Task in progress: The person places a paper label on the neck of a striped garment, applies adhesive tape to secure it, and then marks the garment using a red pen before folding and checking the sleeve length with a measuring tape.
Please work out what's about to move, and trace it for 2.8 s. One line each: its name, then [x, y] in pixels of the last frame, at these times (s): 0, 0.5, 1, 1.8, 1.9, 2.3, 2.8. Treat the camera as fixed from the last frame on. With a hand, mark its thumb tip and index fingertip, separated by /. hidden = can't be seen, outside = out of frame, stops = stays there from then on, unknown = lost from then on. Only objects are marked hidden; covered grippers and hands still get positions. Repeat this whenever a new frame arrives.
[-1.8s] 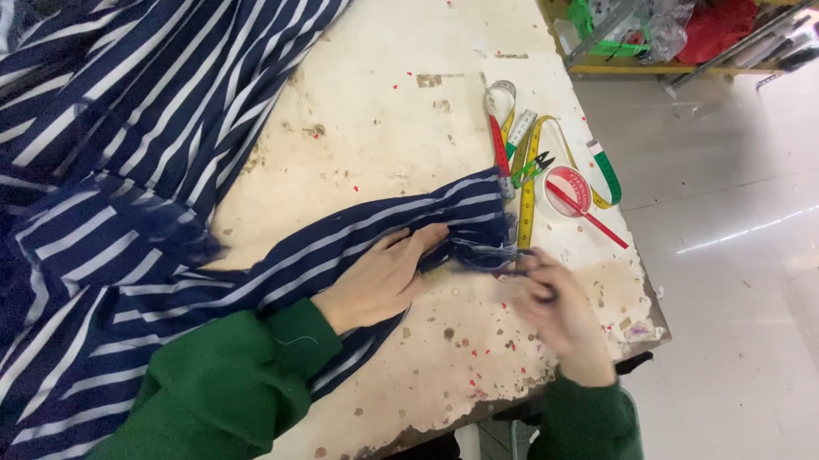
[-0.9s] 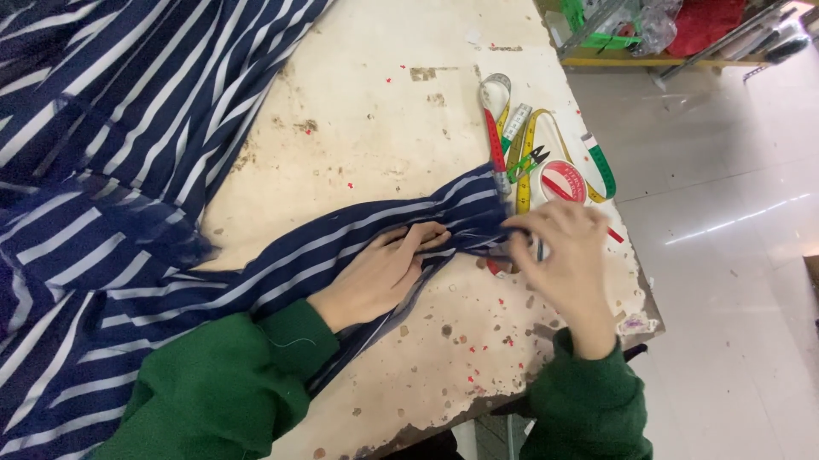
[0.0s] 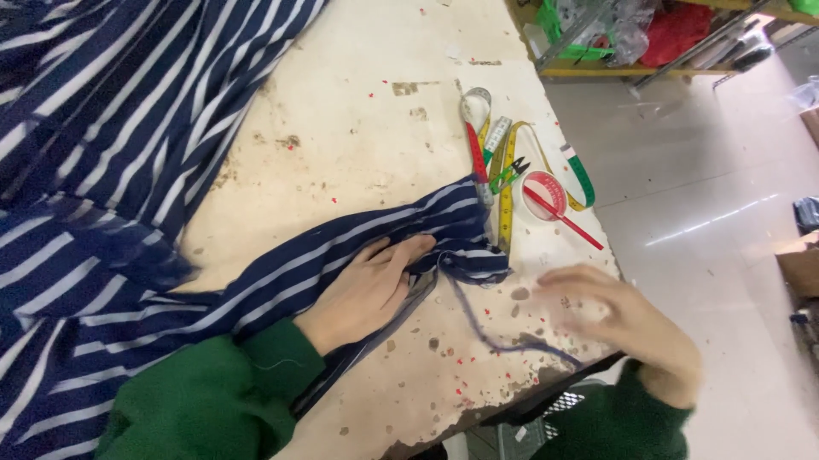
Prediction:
navy and white striped garment: [115, 243] [145, 234] [161, 236] [146, 241] [145, 241] [134, 245] [92, 295]
left hand: [406, 275]/[430, 239] [408, 288]/[447, 256] [415, 290]/[453, 255] [432, 319]/[462, 285] [434, 322]/[462, 286] [438, 339]/[458, 312] [3, 436]/outside
right hand: [555, 324]/[532, 295] [570, 228]/[570, 223] [557, 245]/[556, 218] [528, 234]/[528, 238] [496, 235]/[510, 234] [541, 277]/[558, 267] [460, 208]/[476, 206]

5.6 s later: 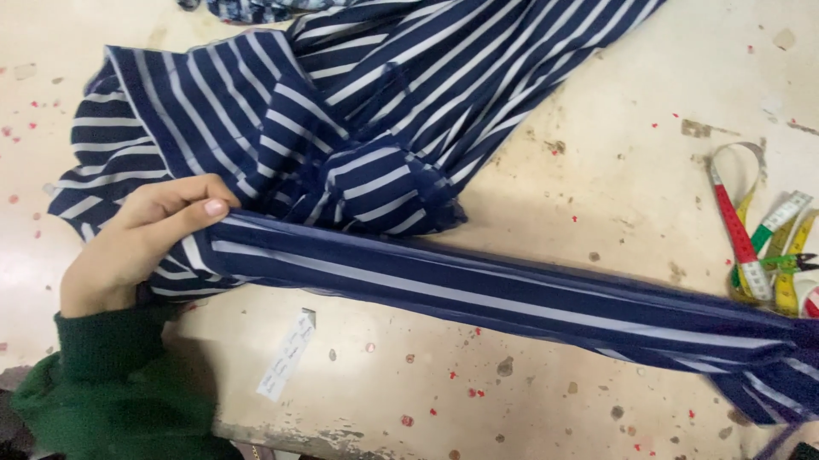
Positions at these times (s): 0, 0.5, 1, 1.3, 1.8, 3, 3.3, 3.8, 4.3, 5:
navy and white striped garment: [358, 179] [377, 186] [384, 209] [393, 223] [401, 236] [412, 224] [387, 216] [414, 192] [443, 243] [471, 244]
left hand: [225, 201]/[230, 226] [226, 193]/[236, 205] [242, 342]/[263, 324] [281, 344]/[282, 338] [319, 275]/[308, 231] [324, 281]/[316, 235] [296, 289]/[304, 242] [217, 147]/[215, 138] [368, 376]/[378, 342] [212, 363]/[203, 342]

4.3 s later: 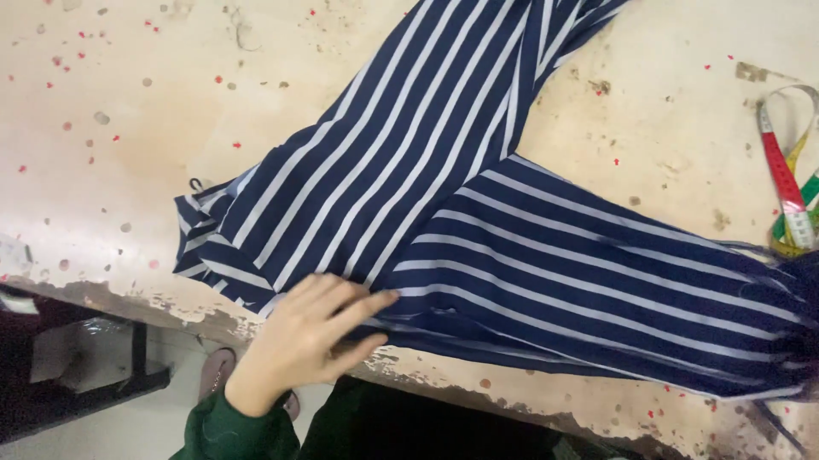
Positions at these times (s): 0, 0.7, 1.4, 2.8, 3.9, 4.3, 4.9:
navy and white striped garment: [461, 198] [491, 195] [675, 71] [660, 135] [690, 143] [678, 144] [612, 131]
left hand: [381, 326]/[391, 293] [227, 308]/[218, 287] [665, 287]/[746, 208] [558, 146]/[563, 157] [421, 179]/[397, 139] [413, 158]/[406, 129] [574, 263]/[591, 252]
right hand: [779, 320]/[785, 285] [331, 303]/[328, 296] [659, 176]/[655, 205] [537, 305]/[585, 291] [615, 333]/[673, 343] [614, 337]/[654, 350] [538, 298]/[569, 277]

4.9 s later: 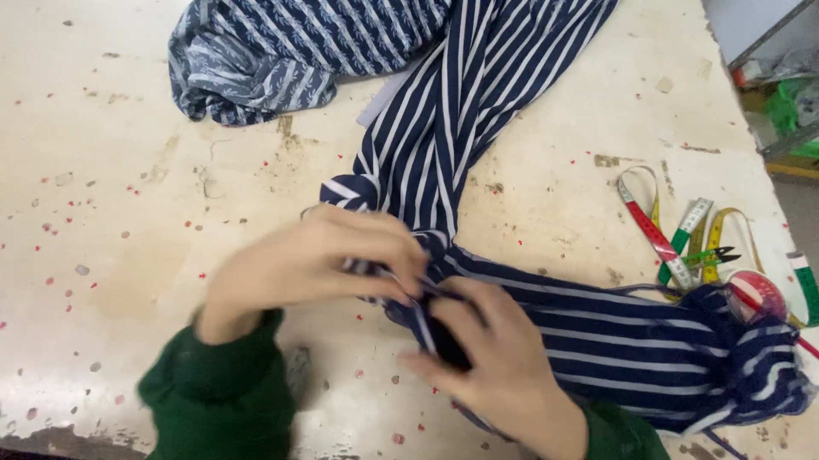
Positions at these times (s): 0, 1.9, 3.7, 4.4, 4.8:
navy and white striped garment: [429, 224] [293, 198] [362, 187] [289, 258] [327, 262]
left hand: [398, 300]/[408, 293] [79, 122]/[77, 116] [139, 161]/[129, 149] unknown
right hand: [426, 338]/[442, 319] [504, 359]/[498, 338] [813, 341]/[804, 325] [706, 411]/[692, 400] [560, 394]/[568, 368]

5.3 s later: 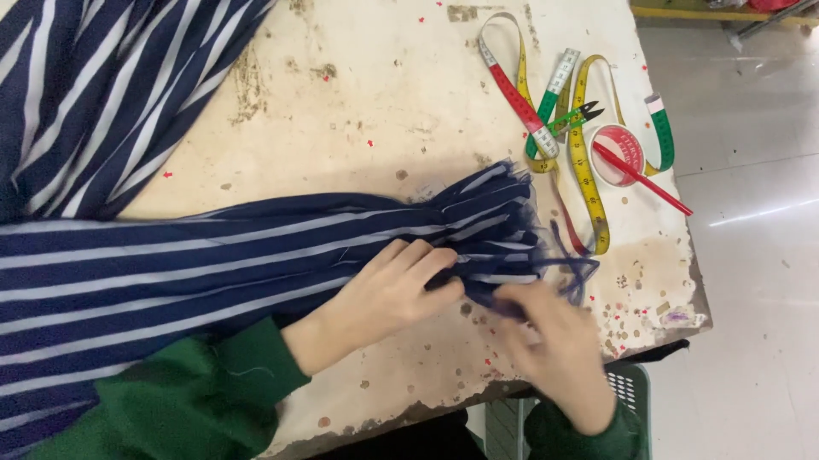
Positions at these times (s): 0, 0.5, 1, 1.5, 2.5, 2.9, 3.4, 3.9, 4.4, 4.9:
navy and white striped garment: [115, 236] [114, 238] [103, 235] [103, 233] [94, 242] [120, 242] [163, 205] [163, 196] [186, 164] [201, 130]
left hand: [432, 268]/[443, 287] [421, 255]/[422, 258] [433, 274]/[437, 250] [432, 267]/[438, 254] [389, 210]/[401, 232] [375, 198]/[382, 208] [402, 221]/[403, 225] [453, 316]/[468, 320] [498, 210]/[482, 205] [539, 239]/[544, 227]
right hand: [505, 301]/[504, 294] [494, 293]/[488, 305] [504, 281]/[498, 291] [504, 308]/[503, 283] [569, 344]/[563, 314] [678, 290]/[666, 325] [699, 331]/[699, 329] [567, 322]/[548, 296] [539, 240]/[554, 239] [581, 276]/[580, 266]

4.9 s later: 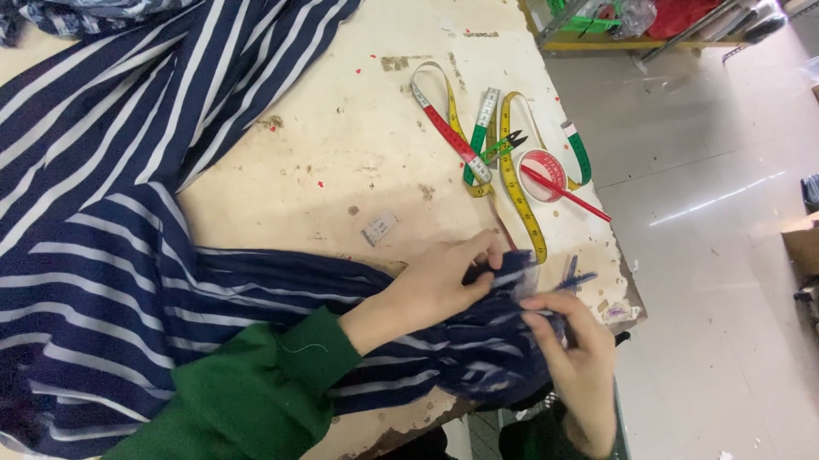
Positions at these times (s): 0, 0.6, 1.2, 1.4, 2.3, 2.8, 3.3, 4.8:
navy and white striped garment: [160, 217] [118, 200] [130, 283] [125, 289] outside [11, 298] [37, 289] [67, 305]
left hand: [491, 280]/[494, 269] [187, 238]/[177, 259] [62, 401]/[39, 374] [75, 415]/[3, 411] [240, 343]/[245, 312] [181, 299]/[170, 277] [207, 320]/[184, 314] [228, 329]/[217, 325]
right hand: [531, 309]/[529, 300] [603, 295]/[607, 290] [618, 279]/[617, 271] [632, 291]/[629, 290] [408, 287]/[370, 262] [395, 292]/[377, 288] [367, 302]/[369, 301] [380, 250]/[384, 210]

